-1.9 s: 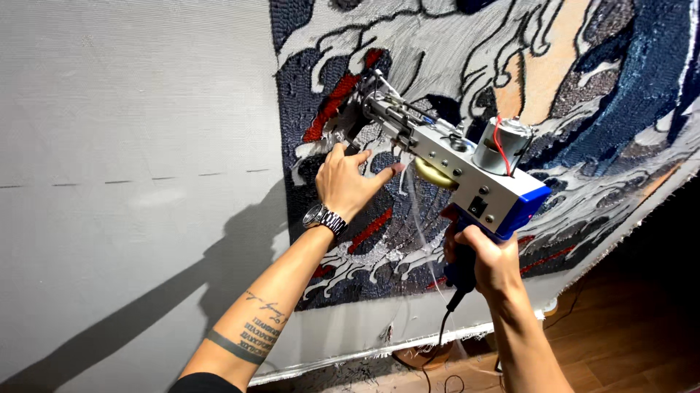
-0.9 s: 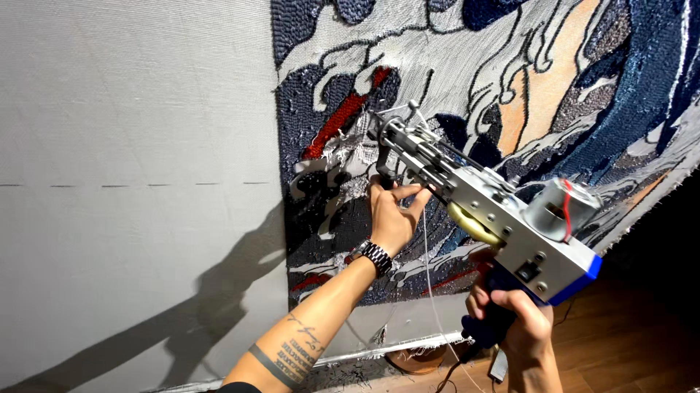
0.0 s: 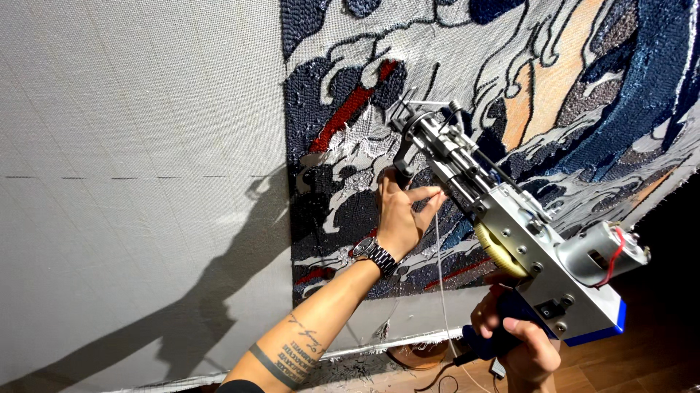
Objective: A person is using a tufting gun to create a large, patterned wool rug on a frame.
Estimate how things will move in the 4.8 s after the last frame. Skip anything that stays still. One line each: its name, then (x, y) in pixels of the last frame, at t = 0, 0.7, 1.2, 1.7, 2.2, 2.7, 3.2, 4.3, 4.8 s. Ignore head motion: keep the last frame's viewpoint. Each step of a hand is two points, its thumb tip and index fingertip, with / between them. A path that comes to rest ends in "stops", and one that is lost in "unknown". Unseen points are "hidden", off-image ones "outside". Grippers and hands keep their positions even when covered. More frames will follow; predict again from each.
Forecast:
silver and blue tufting gun: (523, 242) (504, 245) (501, 241) (496, 235) (495, 229) (491, 223) (462, 199) (454, 191) (466, 207)
left hand: (442, 195)/(443, 191) (430, 222)/(427, 218) (426, 229)/(423, 227) (424, 232)/(421, 233) (426, 232)/(421, 230) (431, 235)/(425, 222) (413, 216)/(399, 201) (385, 199)/(367, 181) (390, 207)/(377, 196)
right hand: (513, 322)/(487, 286) (503, 324)/(478, 285) (503, 323)/(477, 287) (501, 317)/(478, 290) (500, 310)/(483, 284) (499, 305)/(488, 273) (464, 268)/(461, 248) (445, 257)/(443, 252) (460, 269)/(455, 253)

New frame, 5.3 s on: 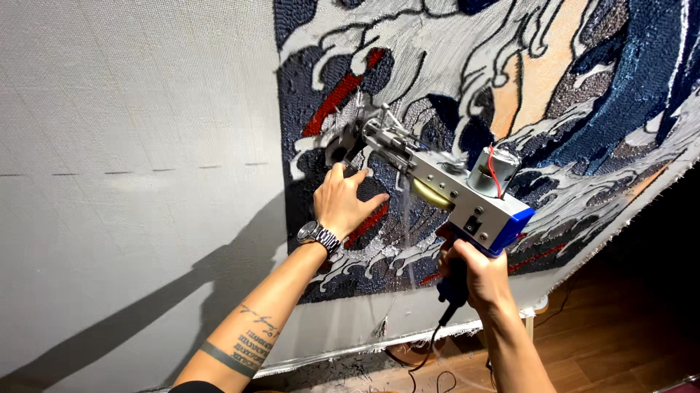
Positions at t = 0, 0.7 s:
left hand: (384, 198)/(367, 174) (389, 184)/(367, 157)

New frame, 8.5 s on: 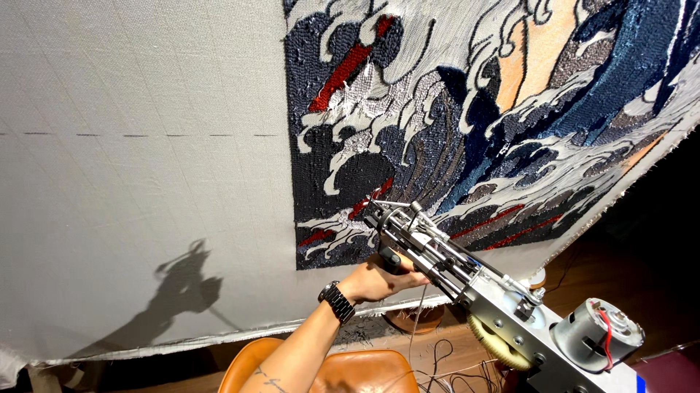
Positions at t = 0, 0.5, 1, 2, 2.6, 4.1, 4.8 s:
silver and blue tufting gun: (514, 322) (516, 319) (513, 278) (477, 177) (473, 171) (445, 153) (452, 145)
left hand: (432, 277)/(430, 279) (430, 280)/(431, 278) (409, 232)/(396, 256) (379, 165)/(363, 181) (374, 164)/(361, 178) (356, 148)/(346, 159) (360, 134)/(348, 147)

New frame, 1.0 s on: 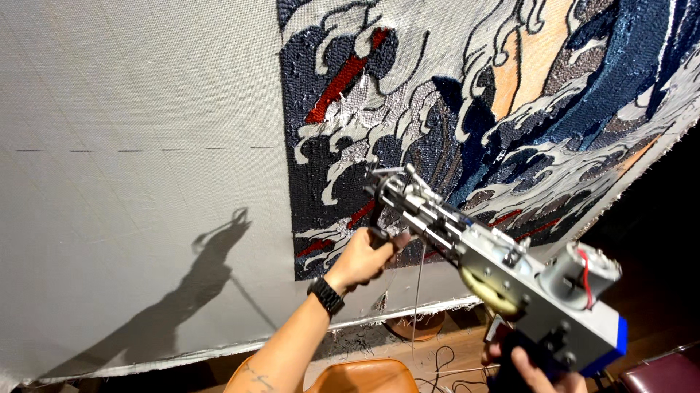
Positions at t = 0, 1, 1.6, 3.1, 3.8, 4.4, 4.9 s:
silver and blue tufting gun: (510, 282) (472, 182) (467, 176) (439, 159) (446, 151) (451, 137) (462, 145)
left hand: (406, 237)/(393, 262) (374, 171)/(359, 187) (370, 170)/(357, 185) (352, 155)/(342, 166) (355, 141)/(343, 154) (356, 126)/(346, 135) (383, 131)/(353, 124)
right hand: (513, 353)/(512, 327) (458, 238)/(457, 234) (452, 234)/(452, 229) (437, 213)/(435, 211) (440, 203)/(438, 202) (444, 192)/(442, 193) (450, 200)/(449, 197)

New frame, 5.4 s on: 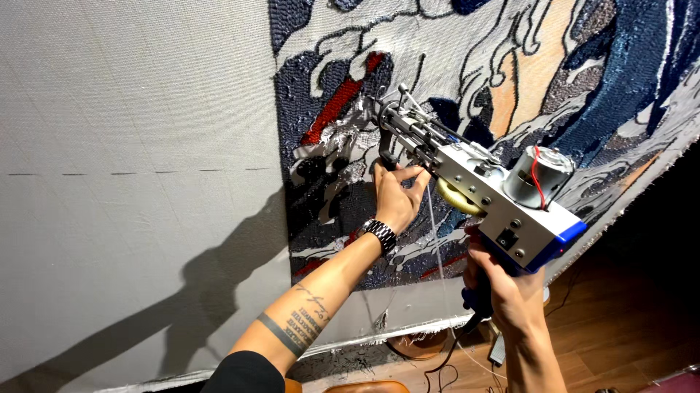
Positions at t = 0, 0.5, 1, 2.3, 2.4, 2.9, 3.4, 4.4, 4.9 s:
silver and blue tufting gun: (481, 190) (509, 201) (503, 201) (476, 200) (473, 197) (447, 181) (447, 174) (453, 157) (465, 167)
left hand: (424, 175)/(421, 169) (445, 176)/(443, 173) (436, 193)/(434, 187) (424, 209)/(408, 193) (422, 208)/(405, 191) (401, 194)/(382, 181) (409, 188)/(375, 169) (420, 173)/(379, 149) (421, 163)/(413, 156)
right hand: (471, 248)/(466, 236) (496, 259)/(492, 245) (495, 260)/(489, 250) (471, 254)/(465, 248) (467, 252)/(464, 246) (446, 236)/(445, 234) (442, 229)/(438, 226) (448, 214)/(443, 211) (454, 220)/(455, 223)

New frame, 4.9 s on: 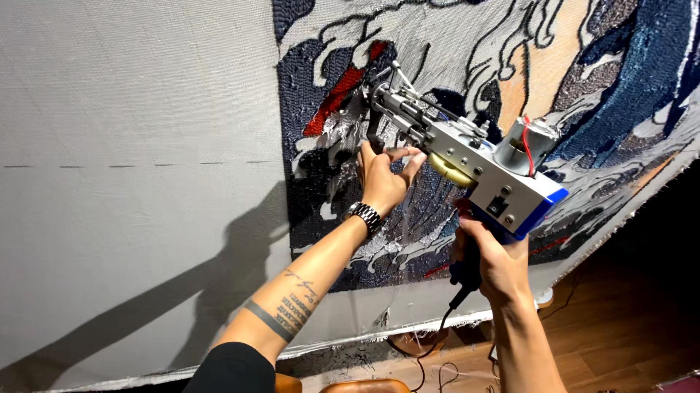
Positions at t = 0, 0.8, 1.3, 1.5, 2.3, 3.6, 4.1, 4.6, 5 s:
silver and blue tufting gun: (472, 164) (517, 198) (510, 203) (508, 204) (488, 202) (461, 171) (463, 161) (469, 152) (472, 155)
left hand: (427, 160)/(419, 152) (445, 178)/(444, 172) (432, 195)/(431, 194) (431, 199)/(431, 198) (431, 210)/(424, 206) (418, 193)/(394, 176) (425, 182)/(395, 161) (435, 169)/(402, 150) (427, 163)/(411, 148)
right hand: (460, 219)/(461, 222) (505, 261)/(496, 248) (497, 263)/(497, 247) (499, 263)/(492, 251) (482, 260)/(477, 253) (457, 227)/(451, 223) (457, 219)/(455, 218) (462, 212)/(459, 212) (461, 213)/(462, 218)

